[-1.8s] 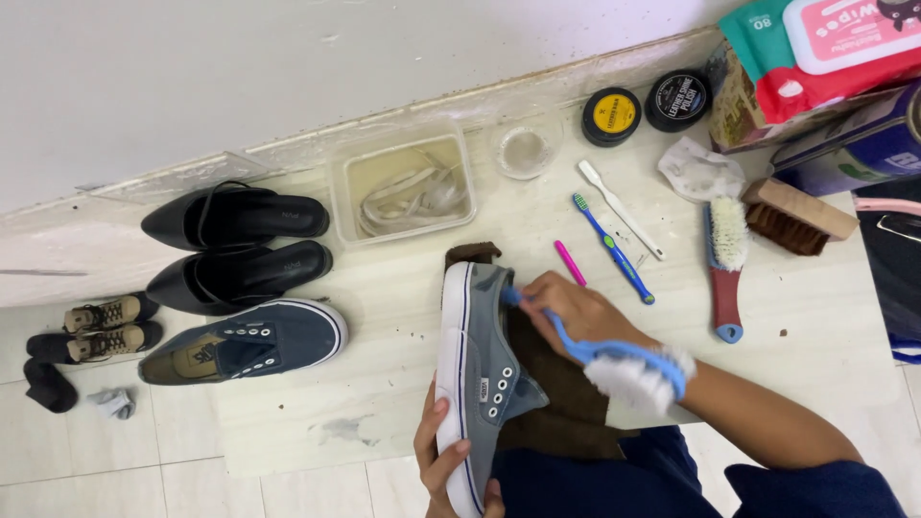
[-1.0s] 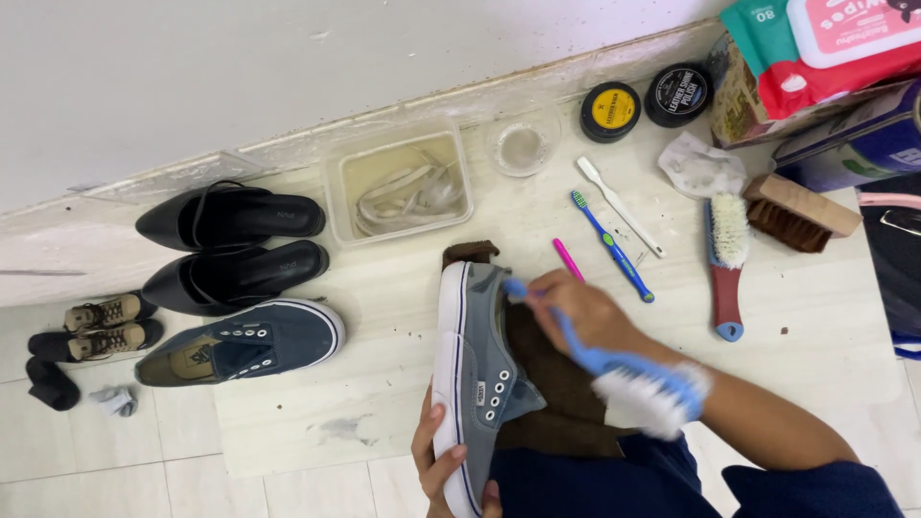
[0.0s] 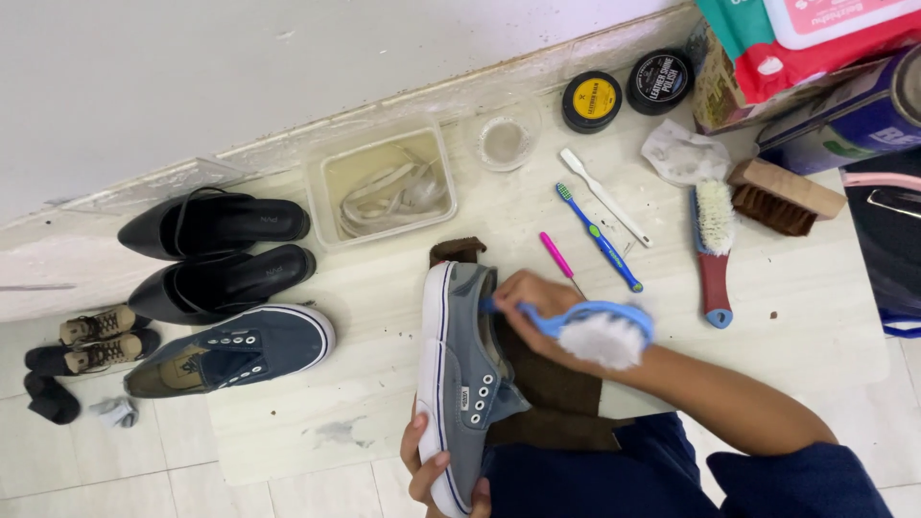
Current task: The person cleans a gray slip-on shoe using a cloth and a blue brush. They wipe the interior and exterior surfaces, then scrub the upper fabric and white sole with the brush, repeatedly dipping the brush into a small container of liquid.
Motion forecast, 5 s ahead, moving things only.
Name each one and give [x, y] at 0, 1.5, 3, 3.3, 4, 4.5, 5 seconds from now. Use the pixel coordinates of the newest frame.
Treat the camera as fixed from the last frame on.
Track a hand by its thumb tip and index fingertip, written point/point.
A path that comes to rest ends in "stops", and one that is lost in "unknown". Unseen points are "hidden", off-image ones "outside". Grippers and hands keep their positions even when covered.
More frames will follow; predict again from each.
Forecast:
blue long-handled brush with white bristles: [561, 322] [638, 282] [572, 212] [570, 213] [546, 303] [536, 310] [550, 340]
left hand: [483, 477]/[446, 459] [444, 392]/[402, 305] [457, 379]/[419, 298] stops
right hand: [511, 302]/[509, 322] [524, 336]/[540, 321] [512, 283]/[527, 276] [513, 281]/[530, 274] [510, 307]/[501, 305] [505, 319]/[507, 321] [492, 299]/[498, 307]

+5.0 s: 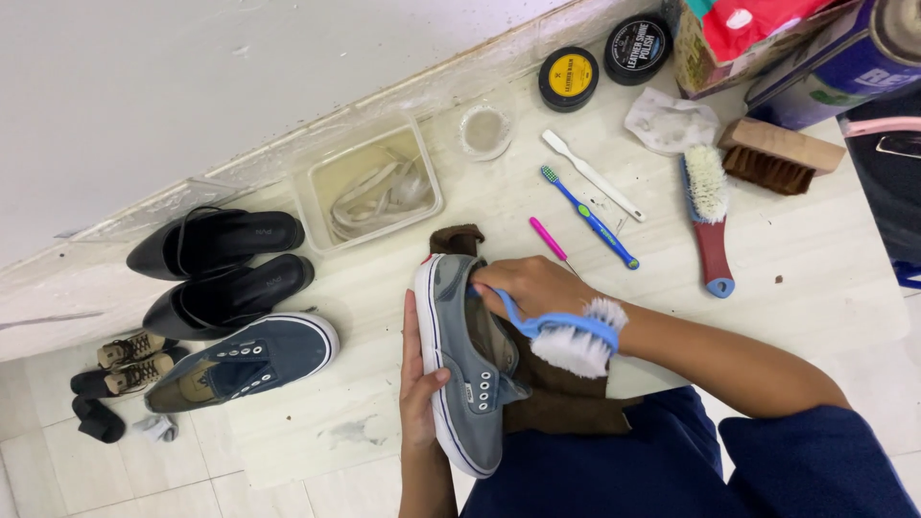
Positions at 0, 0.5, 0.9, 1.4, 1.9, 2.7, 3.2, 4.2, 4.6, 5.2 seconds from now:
blue long-handled brush with white bristles: [541, 324] [541, 315] [520, 285] [527, 281] [522, 293] [652, 194] [457, 101] [539, 299] [538, 310] [537, 277]
right hand: [480, 288]/[486, 295] [479, 280]/[493, 294] [475, 298]/[495, 310] [477, 291]/[492, 303] [484, 318]/[493, 327] [527, 225]/[513, 246] [490, 113]/[500, 118] [489, 294]/[516, 311] [509, 313]/[511, 322] [491, 299]/[512, 311]

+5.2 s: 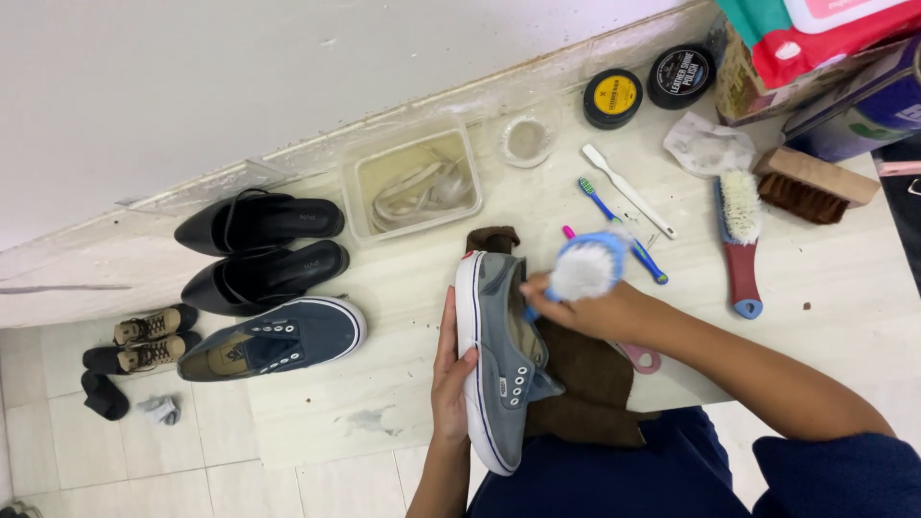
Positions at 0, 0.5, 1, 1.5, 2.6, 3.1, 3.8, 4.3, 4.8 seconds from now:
blue long-handled brush with white bristles: [570, 278] [556, 286] [553, 283] [560, 137] [557, 321] [554, 300] [577, 328] [590, 330] [621, 348]
right hand: [523, 295]/[542, 309] [516, 308]/[523, 316] [518, 307]/[522, 304] [521, 134]/[523, 126] [509, 308]/[543, 320] [509, 313]/[548, 324] [523, 295]/[505, 294] [523, 285]/[550, 299] [541, 273]/[538, 277]

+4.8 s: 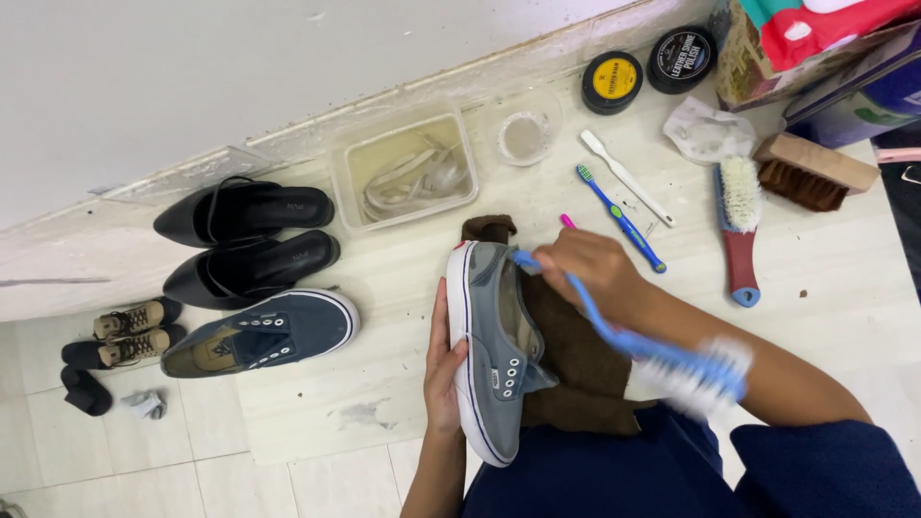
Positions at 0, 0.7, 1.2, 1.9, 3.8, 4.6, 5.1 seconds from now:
blue long-handled brush with white bristles: [622, 338] [576, 307] [565, 322] [572, 315] [555, 321] [571, 311] [598, 246]
right hand: [540, 262]/[536, 266] [512, 295]/[545, 305] [507, 296]/[526, 310] [506, 279]/[529, 294] [513, 289]/[515, 300] [529, 279]/[521, 283] [543, 268]/[542, 280]

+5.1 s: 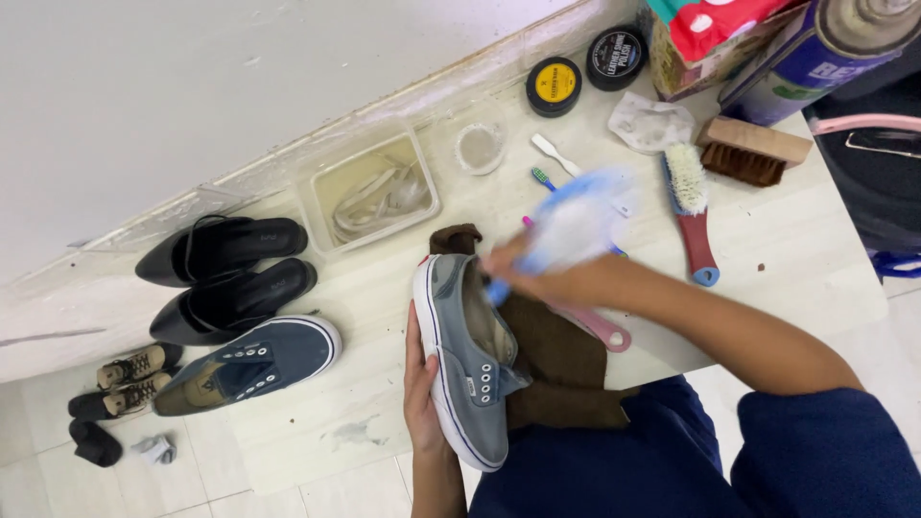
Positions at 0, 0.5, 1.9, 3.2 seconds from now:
gray canvas sneaker with white sole: [462, 361] [458, 358] [447, 343] [440, 341]
blue long-handled brush with white bristles: [547, 242] [494, 120] [478, 245] [501, 244]
left hand: [434, 355]/[412, 303] [503, 449]/[437, 398] [448, 435]/[471, 428] [437, 437]/[457, 437]
right hand: [496, 269]/[499, 280] [463, 126]/[477, 134] [458, 260]/[462, 255] [454, 249]/[479, 262]

